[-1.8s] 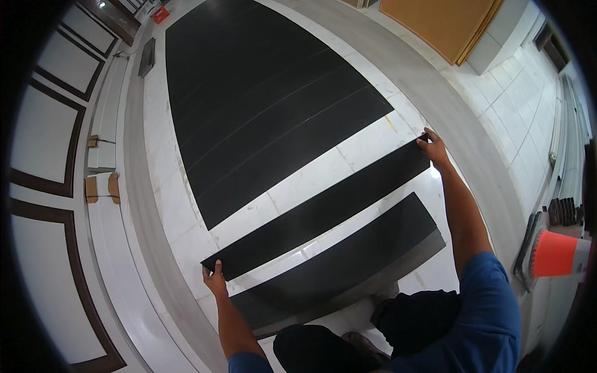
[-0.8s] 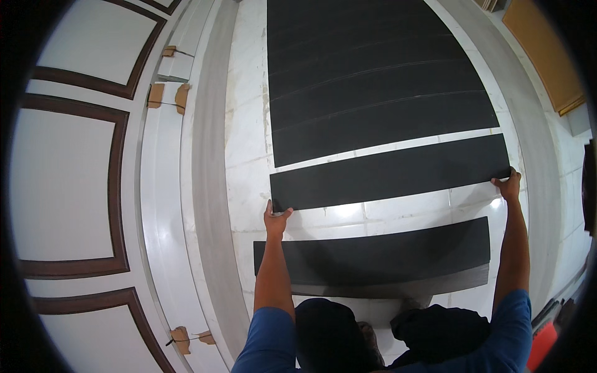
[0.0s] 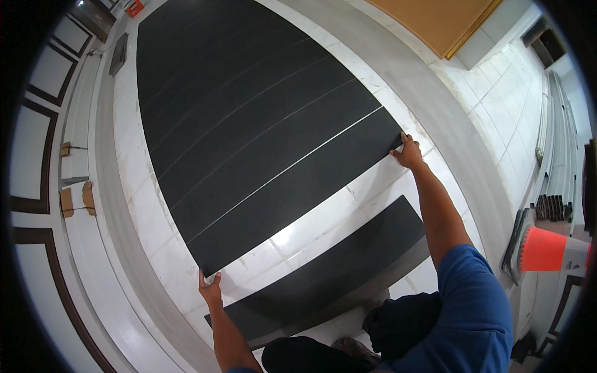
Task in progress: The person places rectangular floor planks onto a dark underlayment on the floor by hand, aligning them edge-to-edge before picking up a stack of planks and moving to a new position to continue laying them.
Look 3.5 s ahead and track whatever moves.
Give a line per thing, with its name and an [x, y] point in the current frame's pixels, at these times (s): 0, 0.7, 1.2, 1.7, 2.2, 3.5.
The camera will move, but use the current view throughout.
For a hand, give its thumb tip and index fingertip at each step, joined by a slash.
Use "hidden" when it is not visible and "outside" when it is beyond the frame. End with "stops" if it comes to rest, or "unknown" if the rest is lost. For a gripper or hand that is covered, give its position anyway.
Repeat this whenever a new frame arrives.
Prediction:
right hand: [393, 152]/[403, 132] [392, 151]/[403, 132] [391, 152]/[401, 133] [392, 151]/[402, 133] [394, 151]/[404, 133] [404, 222]/[419, 201]

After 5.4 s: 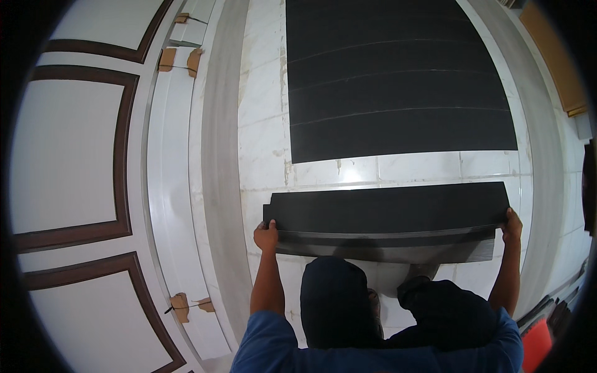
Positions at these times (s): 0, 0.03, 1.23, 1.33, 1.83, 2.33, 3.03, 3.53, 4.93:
dark-backed floor plank: [390, 209] [390, 208] [417, 177] [415, 178] [405, 177] [409, 176] [409, 176] [409, 176] [424, 172]
dark-backed floor plank: hidden hidden [392, 223] [392, 223] [392, 223] [385, 225] [384, 225] [401, 248] [407, 250]
stack of floor planks: [382, 248] [382, 248] [382, 248] [382, 248] [382, 248] [385, 250] [386, 251] [404, 274] [411, 284]
left hand: [274, 222]/[263, 224] [272, 220]/[262, 222] [289, 200]/[282, 195] [288, 203]/[281, 199] [296, 199]/[288, 196] [273, 214]/[258, 220] [267, 227]/[261, 224] [280, 250]/[277, 244] [308, 205]/[290, 187]
right hand: [509, 207]/[505, 203] [511, 205]/[507, 202] [508, 183]/[516, 186] [502, 180]/[511, 181] [506, 186]/[515, 188] [500, 207]/[499, 219] [496, 217]/[496, 222] [504, 249]/[508, 253] [504, 195]/[517, 186]

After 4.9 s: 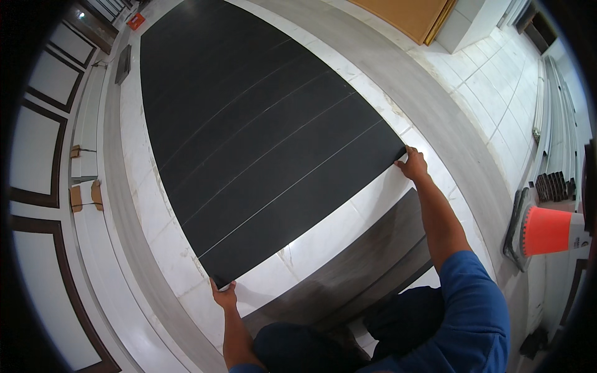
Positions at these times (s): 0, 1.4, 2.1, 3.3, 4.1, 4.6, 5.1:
dark-backed floor plank: [340, 273] [340, 273] [338, 282] [317, 249] [321, 253] [327, 246] [328, 241]
left hand: [234, 283]/[211, 276] [234, 285]/[212, 277] [243, 332]/[237, 340] [216, 308]/[215, 305] [240, 301]/[226, 304] [237, 299]/[225, 300] [238, 298]/[226, 298]
right hand: [398, 164]/[407, 146] [364, 144]/[376, 125] [421, 212]/[435, 203] [407, 170]/[409, 166] [420, 175]/[429, 168] [413, 176]/[424, 170] [412, 175]/[425, 168]

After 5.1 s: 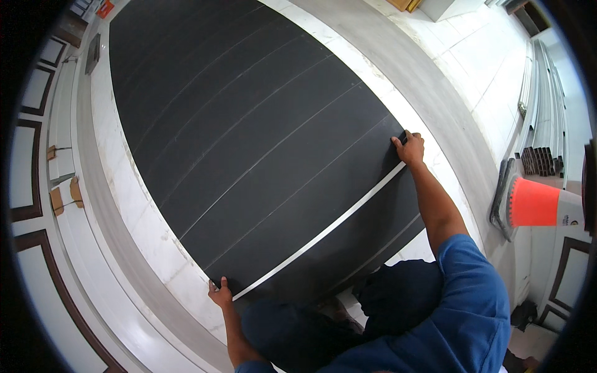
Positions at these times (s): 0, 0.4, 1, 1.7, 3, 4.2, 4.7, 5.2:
dark-backed floor plank: [310, 210] [311, 210] [303, 220] [309, 218] [303, 203] stops
dark-backed floor plank: [340, 250] [340, 250] [340, 250] [340, 250] [343, 250] [378, 286] [375, 280] [338, 242]
stack of floor planks: [355, 275] [355, 275] [355, 275] [355, 275] [366, 276] hidden hidden [388, 295]
left hand: [224, 277]/[213, 278] [224, 278]/[211, 280] [226, 278]/[214, 279] [223, 278]/[214, 280] [224, 314]/[232, 322] [284, 356]/[281, 354] [285, 345]/[281, 349] [249, 319]/[246, 320]
right hand: [395, 139]/[408, 132] [395, 139]/[409, 132] [395, 137]/[409, 129] [396, 138]/[410, 129] [425, 183]/[433, 185] [458, 217]/[460, 212] [459, 206]/[460, 203] [441, 161]/[444, 159]

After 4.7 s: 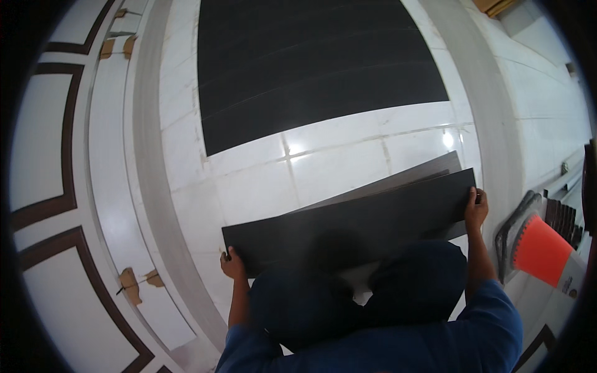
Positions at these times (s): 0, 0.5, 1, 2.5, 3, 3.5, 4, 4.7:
dark-backed floor plank: [354, 230] [336, 167] [340, 146] [326, 148] [327, 149] [334, 143] [336, 147] [336, 149]
left hand: [229, 248]/[224, 253] [212, 197]/[210, 199] [220, 183]/[207, 181] [239, 185]/[222, 181] [237, 186]/[221, 183] [234, 188]/[219, 184] unknown
right hand: [473, 187]/[476, 189] [470, 132]/[474, 138] [449, 125]/[456, 127] [452, 119]/[460, 118] [450, 119]/[458, 119] [446, 118]/[452, 117] [447, 121]/[454, 120] [457, 125]/[463, 126]

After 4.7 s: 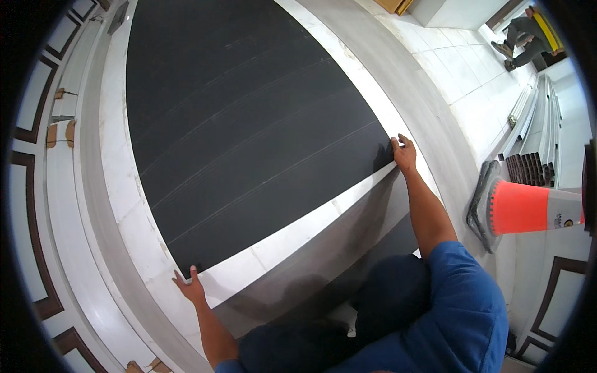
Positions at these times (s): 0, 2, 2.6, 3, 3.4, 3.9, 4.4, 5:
dark-backed floor plank: [319, 258] [343, 307] [324, 277] [306, 252] [299, 236] [297, 229] stops
stack of floor planks: [340, 287] [350, 326] [343, 325] stops
left hand: [195, 270]/[178, 272] [237, 353]/[239, 352] [193, 337]/[205, 329] [207, 313]/[195, 306] [200, 296]/[193, 291] [213, 285]/[196, 285] stops
right hand: [394, 140]/[400, 137] [445, 254]/[449, 259] [440, 195]/[433, 197] [412, 194]/[414, 180] [402, 171]/[408, 160] [403, 173]/[409, 159] [399, 175]/[405, 162] [397, 178]/[404, 164]

